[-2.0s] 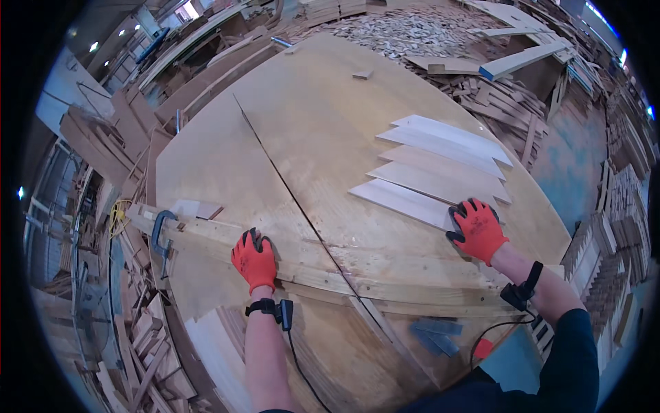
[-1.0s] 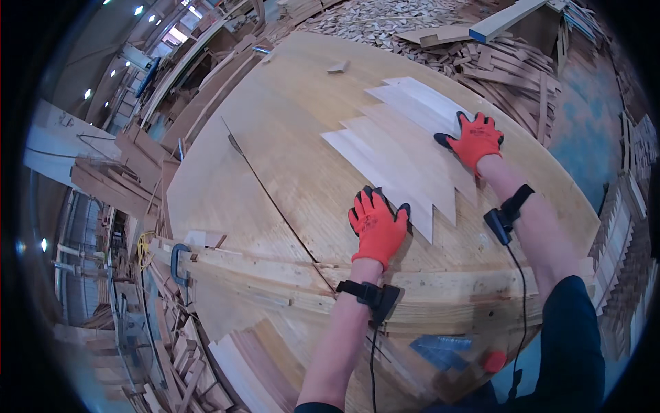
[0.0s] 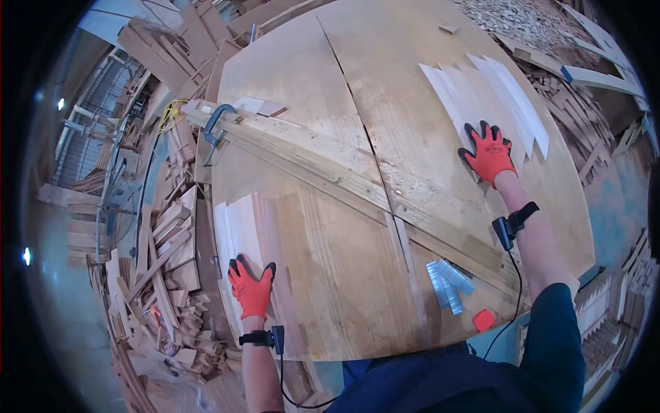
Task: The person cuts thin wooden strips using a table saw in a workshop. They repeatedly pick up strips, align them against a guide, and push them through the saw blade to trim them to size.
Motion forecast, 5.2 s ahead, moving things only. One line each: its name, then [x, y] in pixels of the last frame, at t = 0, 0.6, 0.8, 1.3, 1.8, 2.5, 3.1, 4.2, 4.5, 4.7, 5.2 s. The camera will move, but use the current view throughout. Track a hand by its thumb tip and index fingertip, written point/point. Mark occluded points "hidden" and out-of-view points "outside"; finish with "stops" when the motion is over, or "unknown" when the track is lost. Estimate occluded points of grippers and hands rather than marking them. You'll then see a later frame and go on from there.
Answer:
pale pinkish wooden strip: [245, 248] [246, 254] [262, 239] [427, 152] [448, 176] [424, 152] [405, 101] [394, 67] [404, 87] [413, 102] [414, 82]
plywood saw sled with guide fence: [379, 170] [379, 170] [379, 170] [379, 170] [379, 170] [363, 142] [350, 91] [337, 46] [344, 61] [356, 81] [360, 85]
left hand: [271, 268]/[235, 258] [263, 264]/[244, 255] [266, 254]/[262, 251] [336, 223]/[319, 204] [331, 214]/[309, 201] [323, 196]/[303, 183] [313, 140]/[296, 131] [312, 106]/[296, 100] [316, 126]/[299, 119] [320, 143]/[303, 133] [320, 151]/[306, 139]
right hand: [466, 153]/[472, 127] [463, 149]/[467, 125] [387, 194]/[386, 176] [410, 156]/[423, 125] [430, 175]/[435, 151] [406, 149]/[412, 132] [389, 101]/[391, 90] [377, 69]/[379, 62] [385, 87]/[388, 79] [394, 103]/[398, 92] [406, 99]/[412, 86]

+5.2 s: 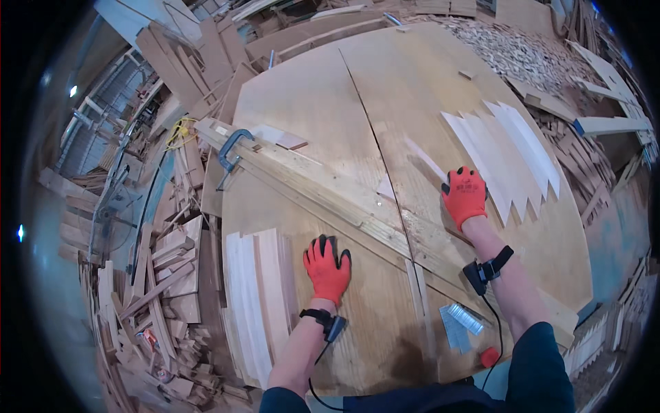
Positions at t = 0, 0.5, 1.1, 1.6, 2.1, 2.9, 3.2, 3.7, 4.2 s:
pale pinkish wooden strip: [454, 186] [470, 215] [476, 227] [435, 197] [376, 176] [358, 162] [351, 143] [336, 102] [334, 85]
plywood saw sled with guide fence: [394, 196] [394, 196] [394, 196] [394, 196] [394, 196] [396, 189] [387, 163] [367, 114] [365, 97]
left hand: [344, 252]/[330, 237] [403, 192]/[388, 185] [469, 277]/[475, 270] [404, 212]/[396, 184] [365, 191]/[356, 171] [350, 179]/[341, 163] [347, 157]/[339, 144] [338, 115]/[332, 107] [336, 94]/[331, 88]
right hand: [441, 202]/[449, 186] [490, 267]/[510, 237] [501, 280]/[519, 256] [469, 242]/[483, 211] [436, 214]/[431, 190] [429, 217]/[432, 204] [423, 196]/[425, 187] [404, 136]/[406, 131] [397, 109]/[399, 107]

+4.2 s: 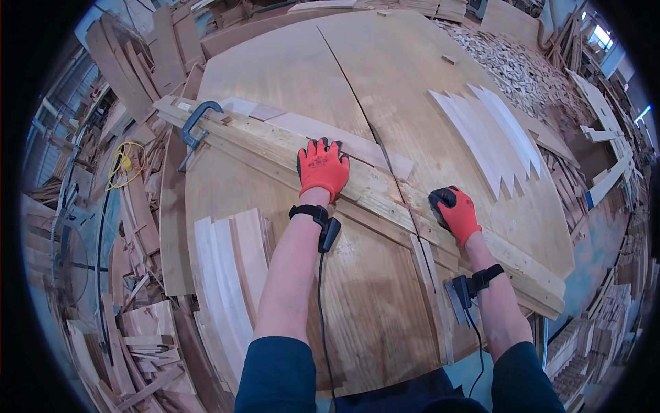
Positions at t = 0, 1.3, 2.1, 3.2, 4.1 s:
pale pinkish wooden strip: [340, 140] [345, 145] [360, 126] [396, 125] hidden
whitish wooden strip: [229, 287] [229, 287] [229, 287] [228, 284] [442, 178]
plywood saw sled with guide fence: [394, 178] [385, 167] [421, 168] stops
left hand: [344, 158]/[334, 142] [333, 158]/[327, 141] [361, 183]/[342, 155] [238, 293]/[210, 277] [461, 222]/[478, 187]
right hand: [437, 203]/[438, 196] [418, 181]/[427, 174] [413, 137]/[419, 109] [431, 159]/[428, 133] [475, 230]/[480, 181]

